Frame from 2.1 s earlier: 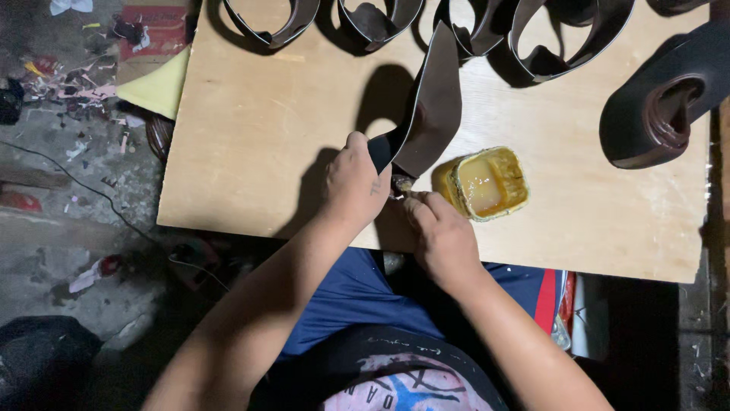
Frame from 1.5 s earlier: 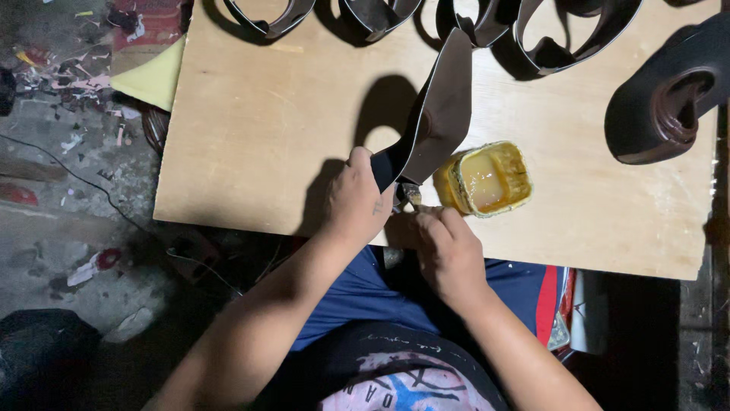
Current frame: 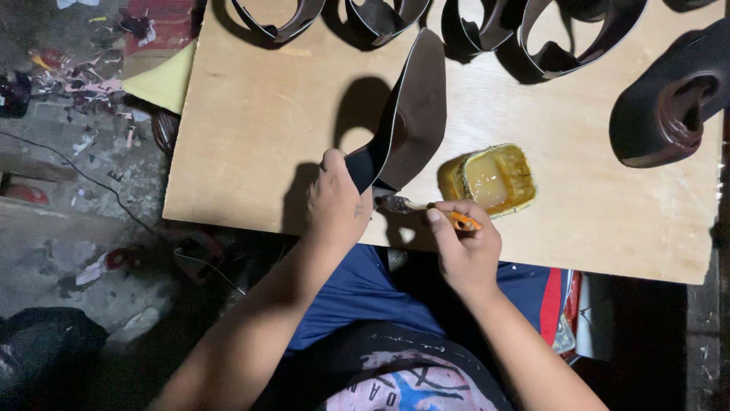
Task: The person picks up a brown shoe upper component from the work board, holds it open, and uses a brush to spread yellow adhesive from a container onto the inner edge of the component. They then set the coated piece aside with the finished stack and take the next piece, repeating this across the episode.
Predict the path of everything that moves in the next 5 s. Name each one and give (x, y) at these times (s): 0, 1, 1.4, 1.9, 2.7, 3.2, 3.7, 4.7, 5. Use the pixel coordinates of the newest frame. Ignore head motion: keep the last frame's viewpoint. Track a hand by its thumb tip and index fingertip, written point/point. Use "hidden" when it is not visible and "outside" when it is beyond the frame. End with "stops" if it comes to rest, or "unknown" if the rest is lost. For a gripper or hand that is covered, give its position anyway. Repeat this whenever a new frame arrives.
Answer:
brown leather shoe upper: (408, 120) (401, 133) (370, 109) (349, 107) (372, 111) (372, 112) (387, 114) (376, 93) (409, 110)
orange-handled glue brush: (431, 211) (403, 232) (528, 187) (493, 216) (406, 202) (425, 204) (433, 220) (447, 212) (438, 217)
left hand: (366, 181)/(344, 160) (355, 184)/(341, 174) (354, 170)/(362, 160) (351, 168)/(363, 157) (359, 171)/(369, 166) (362, 174)/(368, 175) (363, 174)/(375, 162) (361, 147)/(345, 136) (368, 162)/(346, 146)
right hand: (435, 216)/(438, 211) (406, 245)/(401, 234) (522, 187)/(534, 183) (492, 227)/(499, 213) (405, 215)/(404, 202) (429, 221)/(429, 214) (435, 229)/(440, 227) (469, 186)/(458, 196) (434, 225)/(439, 218)

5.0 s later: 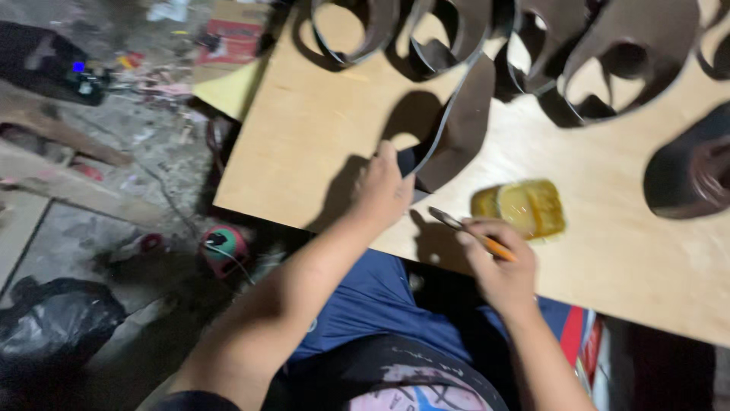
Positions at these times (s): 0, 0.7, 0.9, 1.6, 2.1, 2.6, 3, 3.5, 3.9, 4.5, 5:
brown leather shoe upper: (454, 135) (445, 132) (441, 134) (404, 131) (447, 145) (444, 143) (453, 160) (532, 183) outside (729, 64) (729, 64)
orange-handled glue brush: (471, 233) (428, 209) (431, 210) (433, 215) (447, 232) (445, 241) (525, 234) (627, 237) outside (729, 207) (724, 222)
black shoe upper with brown lining: (696, 166) (696, 166) (696, 166) (696, 166) (696, 166) (696, 166) (696, 166) (696, 166) (696, 166) (696, 166) outside
left hand: (410, 177)/(391, 160) (411, 175)/(395, 165) (394, 172)/(384, 159) (381, 183)/(401, 183) (397, 176)/(381, 169) (402, 172)/(381, 159) (412, 193)/(412, 201) (440, 188)/(452, 185) (409, 149)/(418, 168) (407, 153)/(416, 170) (405, 162)/(412, 173)
right hand: (467, 240)/(472, 234) (421, 231)/(423, 214) (428, 218)/(425, 205) (435, 224)/(432, 214) (452, 245)/(448, 236) (447, 257)/(448, 245) (512, 234)/(519, 209) (600, 240)/(593, 230) outside (689, 212)/(728, 194) (677, 225)/outside

